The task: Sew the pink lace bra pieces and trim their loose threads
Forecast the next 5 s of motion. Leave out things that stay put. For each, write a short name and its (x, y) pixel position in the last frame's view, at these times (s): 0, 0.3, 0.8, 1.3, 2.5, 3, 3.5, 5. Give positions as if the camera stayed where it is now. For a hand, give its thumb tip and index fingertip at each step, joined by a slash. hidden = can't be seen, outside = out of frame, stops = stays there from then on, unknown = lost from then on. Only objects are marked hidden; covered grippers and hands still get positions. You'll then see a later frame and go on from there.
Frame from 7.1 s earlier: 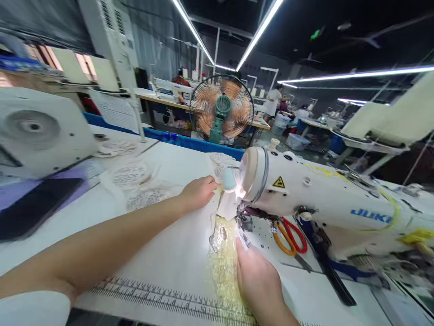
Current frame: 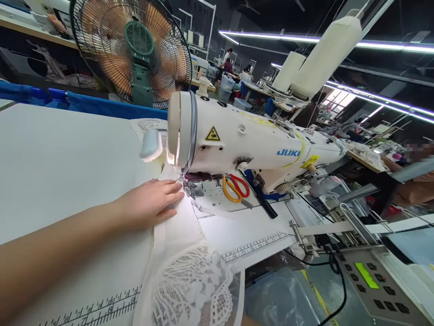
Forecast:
pale pink lace bra piece: (183, 264) (182, 261) (173, 255) (159, 256) (152, 239) (141, 254) (140, 240) (147, 219)
left hand: (173, 209)/(182, 198) (174, 202)/(178, 198) (175, 198)/(177, 194) (186, 208)/(182, 213) (177, 214)/(179, 195) (172, 239)/(189, 235) (172, 234)/(191, 229) (162, 196)/(166, 198)

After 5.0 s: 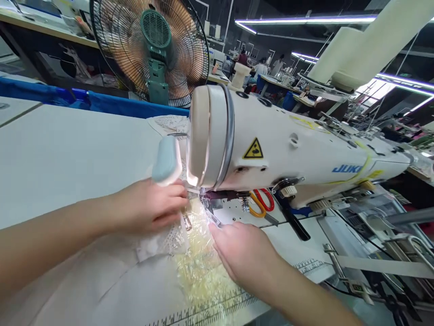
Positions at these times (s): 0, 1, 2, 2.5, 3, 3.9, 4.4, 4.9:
pale pink lace bra piece: (163, 237) (168, 243) (172, 238) (173, 234) (178, 233) (181, 207) (185, 197) (186, 193)
left hand: (179, 209)/(183, 210) (172, 231)/(189, 214) (188, 215)/(193, 217) (193, 223)/(200, 215) (190, 235)/(192, 221) (177, 220)/(180, 191) (182, 199)/(175, 189) (192, 185)/(187, 177)
right hand: (225, 255)/(211, 235) (204, 258)/(196, 245) (204, 253)/(202, 236) (205, 246)/(203, 228) (211, 241)/(206, 230) (220, 254)/(204, 212) (232, 256)/(210, 223) (239, 266)/(214, 236)

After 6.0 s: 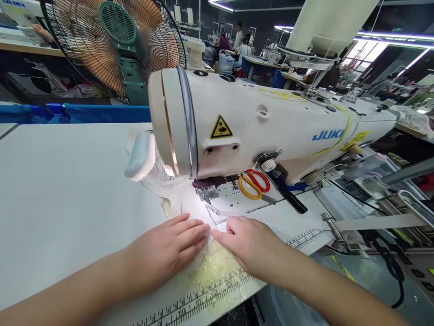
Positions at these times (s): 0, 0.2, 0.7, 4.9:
pale pink lace bra piece: (166, 181) (164, 180) (160, 177) outside
red and orange handled scissors: (257, 187) (257, 187) (257, 187) outside
left hand: (192, 251)/(214, 243) (190, 241)/(210, 236) (184, 223)/(203, 224) outside
right hand: (233, 244)/(215, 238) (231, 240)/(212, 230) (232, 233)/(205, 209) outside

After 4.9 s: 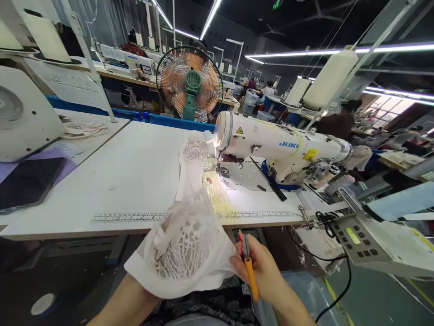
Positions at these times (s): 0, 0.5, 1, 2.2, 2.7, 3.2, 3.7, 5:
pale pink lace bra piece: (183, 249) (175, 276) (162, 324) (173, 290) (176, 286) (179, 283) (174, 284) (172, 290)
pale pink lace bra piece: (194, 156) (198, 162) (188, 177) stops
red and orange handled scissors: (247, 260) (176, 295) (181, 287) (167, 251) (166, 245) (167, 246) (178, 242) (207, 272)
right hand: (231, 259)/(243, 260) (199, 293)/(195, 286) (202, 286)/(193, 282) (187, 261)/(192, 250) (183, 259)/(191, 247) (187, 258)/(192, 247) (185, 262)/(194, 244) (190, 301)/(214, 285)

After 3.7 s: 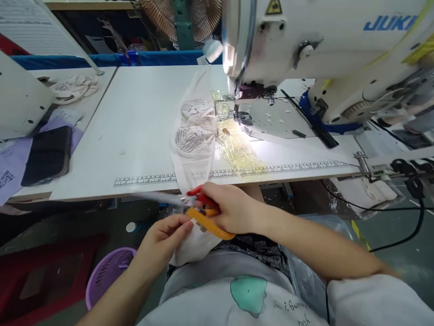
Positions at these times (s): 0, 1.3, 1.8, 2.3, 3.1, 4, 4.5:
pale pink lace bra piece: (195, 243) (193, 251) (213, 247) (208, 241) (210, 240) (212, 252) (238, 259)
red and orange handled scissors: (190, 207) (229, 232) (248, 234) (312, 232) (243, 243) (256, 241) (284, 210)
left hand: (195, 227)/(195, 231) (188, 236)/(193, 245) (220, 240)/(225, 234) (199, 238)/(199, 243) (227, 239)/(230, 245) (208, 219)/(206, 228) (251, 224)/(245, 232)
right hand: (202, 226)/(209, 209) (213, 258)/(238, 243) (241, 243)/(243, 238) (284, 232)/(290, 232) (249, 244)/(253, 247) (241, 264)/(251, 251) (255, 224)/(267, 222)

